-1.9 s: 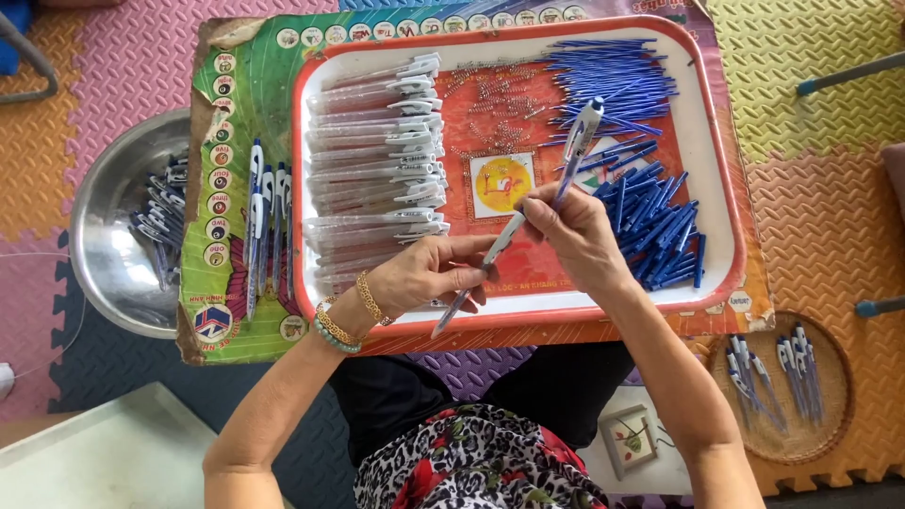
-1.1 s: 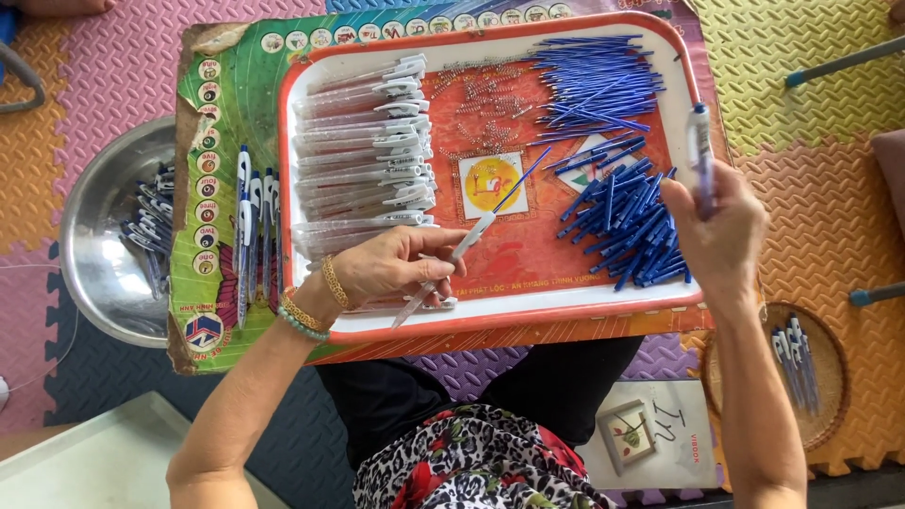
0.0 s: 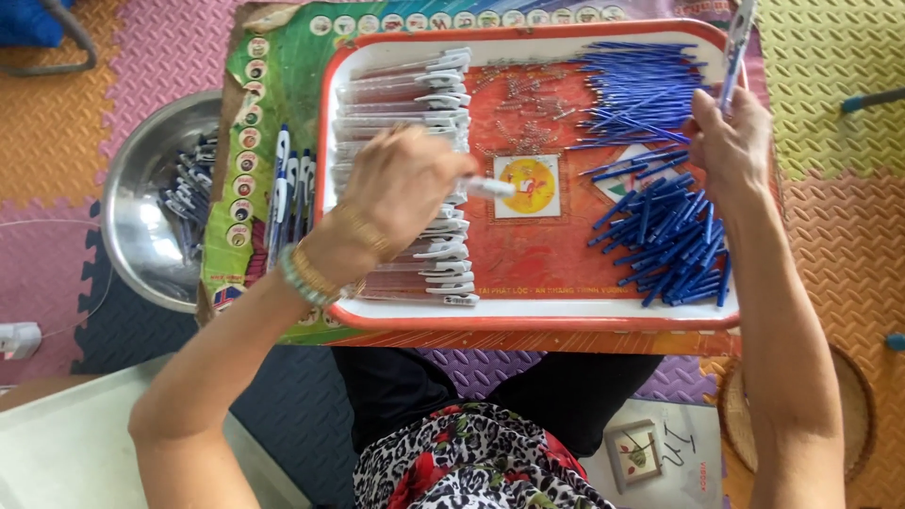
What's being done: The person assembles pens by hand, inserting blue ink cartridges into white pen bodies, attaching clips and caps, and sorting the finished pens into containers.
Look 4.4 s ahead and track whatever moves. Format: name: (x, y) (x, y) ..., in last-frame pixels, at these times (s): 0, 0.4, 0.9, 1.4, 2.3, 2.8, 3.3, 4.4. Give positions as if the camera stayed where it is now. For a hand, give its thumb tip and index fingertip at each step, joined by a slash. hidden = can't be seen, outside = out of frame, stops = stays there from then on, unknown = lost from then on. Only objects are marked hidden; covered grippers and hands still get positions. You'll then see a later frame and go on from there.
white and blue pen used as a tool: (734, 59) (741, 94) (689, 136) (686, 211) (580, 238) (552, 303) (570, 136) (705, 65)
clear pen with white clip: (276, 226) (270, 228) (265, 229) (335, 237) (459, 268) (467, 259) (485, 292) (475, 226)
blue pen plunger: hidden hidden hidden (341, 152) (478, 193) (486, 184) (524, 217) hidden
left hand: (470, 187)/(469, 182) (330, 211)/(328, 186) (292, 216)/(279, 216) (367, 238)/(374, 189) (477, 266)/(485, 226) (485, 257)/(490, 223) (490, 298)/(511, 239) (484, 225)/(510, 176)
right hand: (696, 96)/(700, 102) (695, 124)/(697, 115) (647, 174)/(637, 173) (636, 195)/(595, 230) (496, 239)/(505, 232) (485, 253)/(494, 247) (534, 185)/(528, 209) (674, 106)/(664, 120)

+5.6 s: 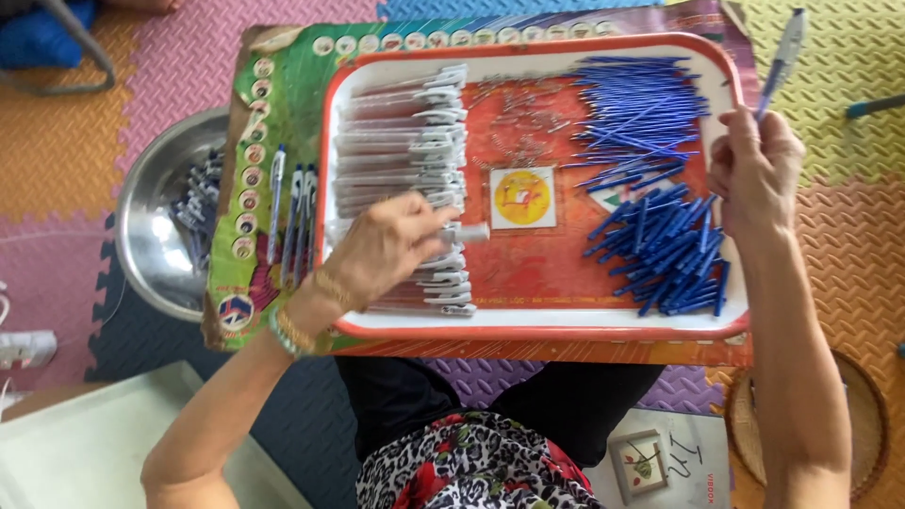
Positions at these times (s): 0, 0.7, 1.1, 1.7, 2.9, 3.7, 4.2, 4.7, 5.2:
white and blue pen used as a tool: (778, 68) (730, 108) (721, 163) (595, 233) (601, 299) (761, 135) (598, 120) (684, 85) (741, 79)
clear pen with white clip: (274, 205) (268, 206) (254, 176) (465, 259) (488, 267) (472, 313) (486, 269) (462, 167) (431, 206)
blue ink refill: hidden hidden hidden hidden hidden (527, 228) (542, 207) (601, 157) hidden
blue pen plunger: hidden (276, 155) (231, 110) (473, 189) (506, 199) (692, 206) hidden hidden hidden
left hand: (443, 249)/(457, 215) (270, 215)/(265, 194) (273, 202)/(271, 190) (468, 268)/(482, 230) (495, 278)/(500, 234) (479, 316)/(511, 246) (493, 278)/(532, 219) (491, 173)/(492, 174) (445, 209)/(440, 203)
right hand: (736, 111)/(730, 128) (694, 143)/(689, 162) (715, 163)/(667, 193) (502, 243)/(515, 234) (507, 260)/(512, 270) (713, 179)/(717, 190) (567, 168)/(560, 176) (646, 115)/(634, 128) (688, 120)/(675, 127)

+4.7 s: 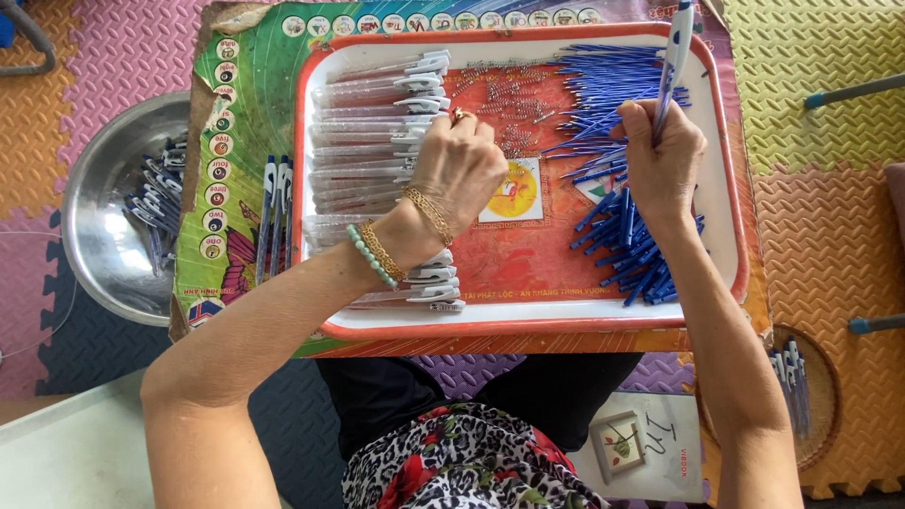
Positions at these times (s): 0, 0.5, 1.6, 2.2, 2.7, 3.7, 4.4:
white and blue pen used as a tool: (670, 71) (723, 65) (488, 253) (617, 242) (575, 230) (589, 232) (586, 235)
clear pen with white clip: (445, 153) (416, 195) hidden hidden hidden hidden hidden
clear pen with white clip: (264, 219) (264, 219) (278, 214) (350, 229) (461, 252) (477, 249) (478, 253)
blue pen plunger: hidden hidden hidden (331, 150) (468, 183) (485, 174) (487, 177)
left hand: (475, 159)/(476, 160) (430, 197)/(425, 191) (285, 225)/(273, 211) (358, 244)/(357, 201) (464, 261)/(471, 224) (481, 256)/(486, 215) (486, 257)/(489, 216)
right hand: (633, 100)/(620, 113) (671, 106)/(659, 114) (473, 295)/(462, 257) (558, 231)/(537, 255) (484, 237)/(492, 227) (496, 230)/(502, 222) (488, 227)/(503, 224)

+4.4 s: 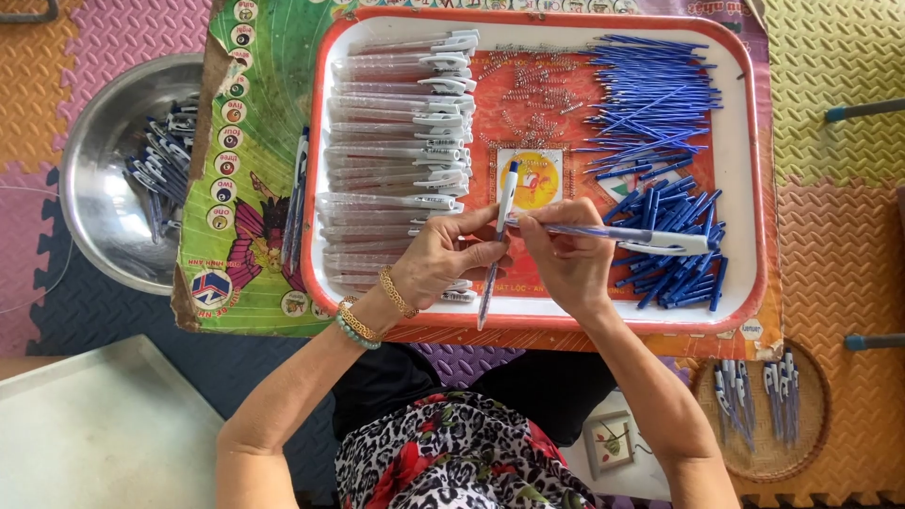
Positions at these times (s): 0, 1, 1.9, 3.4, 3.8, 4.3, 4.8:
white and blue pen used as a tool: (615, 235) (687, 69) (821, 139) (714, 188) (709, 189) (715, 188) (744, 235)
clear pen with white clip: (496, 245) (479, 278) (549, 177) hidden hidden hidden hidden
clear pen with white clip: (294, 198) (294, 198) (294, 198) (294, 198) (294, 198) (291, 195) (275, 178)
blue ink refill: hidden (557, 199) (609, 147) hidden hidden hidden hidden
blue pen plunger: (513, 167) (608, 159) (717, 187) hidden hidden hidden hidden
left hand: (506, 249)/(510, 207) (489, 285)/(510, 237) (552, 179)/(561, 186) (404, 262)/(408, 233) (297, 184)/(281, 160) (304, 204)/(299, 186) (302, 199)/(304, 145)
right hand: (513, 219)/(528, 217) (649, 111)/(629, 138) (770, 157)/(745, 178) (690, 216)/(658, 219) (682, 219)/(653, 219) (689, 220)/(642, 237) (700, 241)/(669, 245)

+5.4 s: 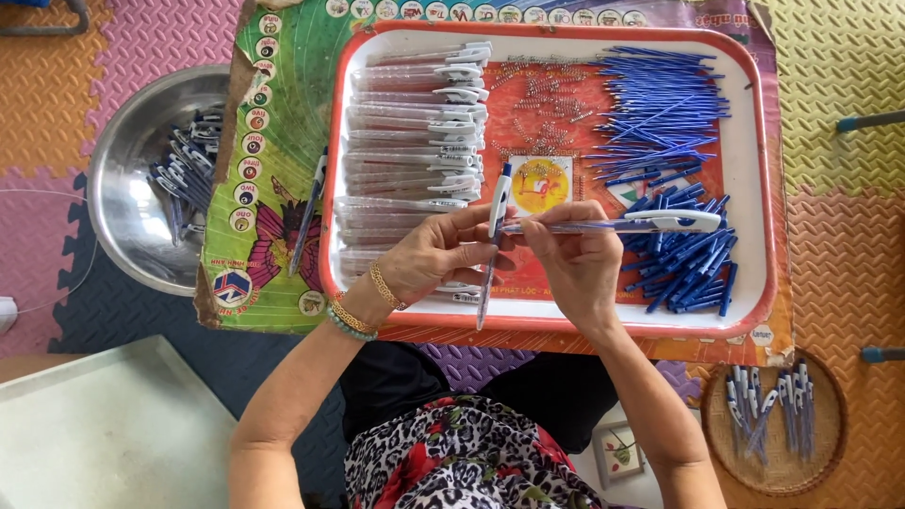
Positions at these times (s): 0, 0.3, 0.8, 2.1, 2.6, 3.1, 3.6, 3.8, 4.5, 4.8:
white and blue pen used as a tool: (618, 223) (618, 228) (549, 331) (779, 168) (779, 193) (647, 182) (641, 166) (646, 154) (628, 202) (610, 223)
clear pen with white clip: (493, 245) (499, 242) (505, 245) (534, 231) (555, 182) (546, 157) (498, 134) (498, 125) (409, 231) hidden
blue ink refill: hidden hidden hidden (597, 240) (597, 197) hidden hidden hidden hidden hidden
blue pen plunger: (506, 170) (511, 172) (524, 172) (669, 220) hidden hidden hidden hidden hidden hidden
left hand: (495, 252)/(514, 207) (502, 254)/(518, 211) (517, 245)/(523, 210) (555, 250)/(562, 219) (579, 200)/(569, 194) (547, 166)/(558, 153) (521, 146)/(517, 152) (516, 135)/(517, 142) (420, 243)/(436, 228) (450, 275)/(458, 228)
right hand: (527, 225)/(540, 218) (529, 226)/(542, 219) (514, 254)/(513, 261) (730, 182)/(714, 197) (745, 215)/(731, 209) (653, 185)/(651, 171) (671, 169)/(658, 163) (673, 159)/(657, 149) (655, 204)/(629, 184) (617, 252)/(600, 226)

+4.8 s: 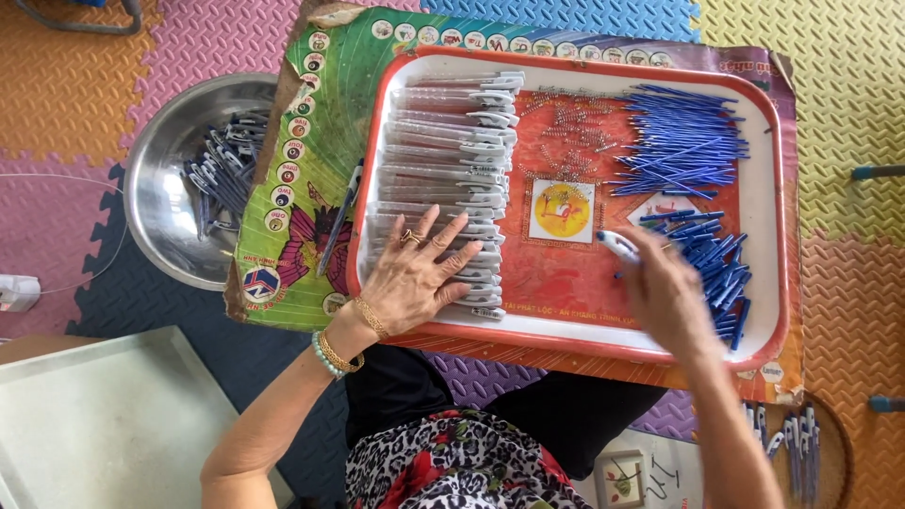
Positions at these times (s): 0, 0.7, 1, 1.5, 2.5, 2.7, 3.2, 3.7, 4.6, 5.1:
white and blue pen used as a tool: (629, 252) (546, 256) (647, 267) (590, 272) (649, 241) (611, 220) (772, 170) (736, 243) (712, 162) (778, 119)
clear pen with white clip: (341, 216) (350, 209) (361, 220) (485, 277) (507, 296) (515, 319) (517, 358) (516, 344) (481, 205) (467, 167)
blue ink refill: hidden hidden hidden hidden hidden hidden (579, 270) (582, 257) (625, 197) hidden
blue pen plunger: hidden hidden (343, 147) (491, 211) (544, 232) (558, 260) (664, 231) hidden hidden hidden
left hand: (470, 289)/(481, 245) (350, 232)/(344, 215) (374, 248)/(366, 186) (490, 286)/(500, 252) (516, 303)/(531, 260) (524, 328)/(545, 272) (522, 366)/(560, 293) (526, 344)/(562, 279) (501, 207)/(514, 205) (495, 177)/(497, 184)
right hand: (634, 280)/(620, 254) (514, 277)/(514, 237) (642, 257)/(587, 274) (517, 263)/(527, 257) (588, 229)/(565, 216) (561, 248)/(546, 252) (721, 191)/(689, 219) (692, 248)/(703, 235) (675, 169)/(664, 176) (730, 136)/(709, 145)

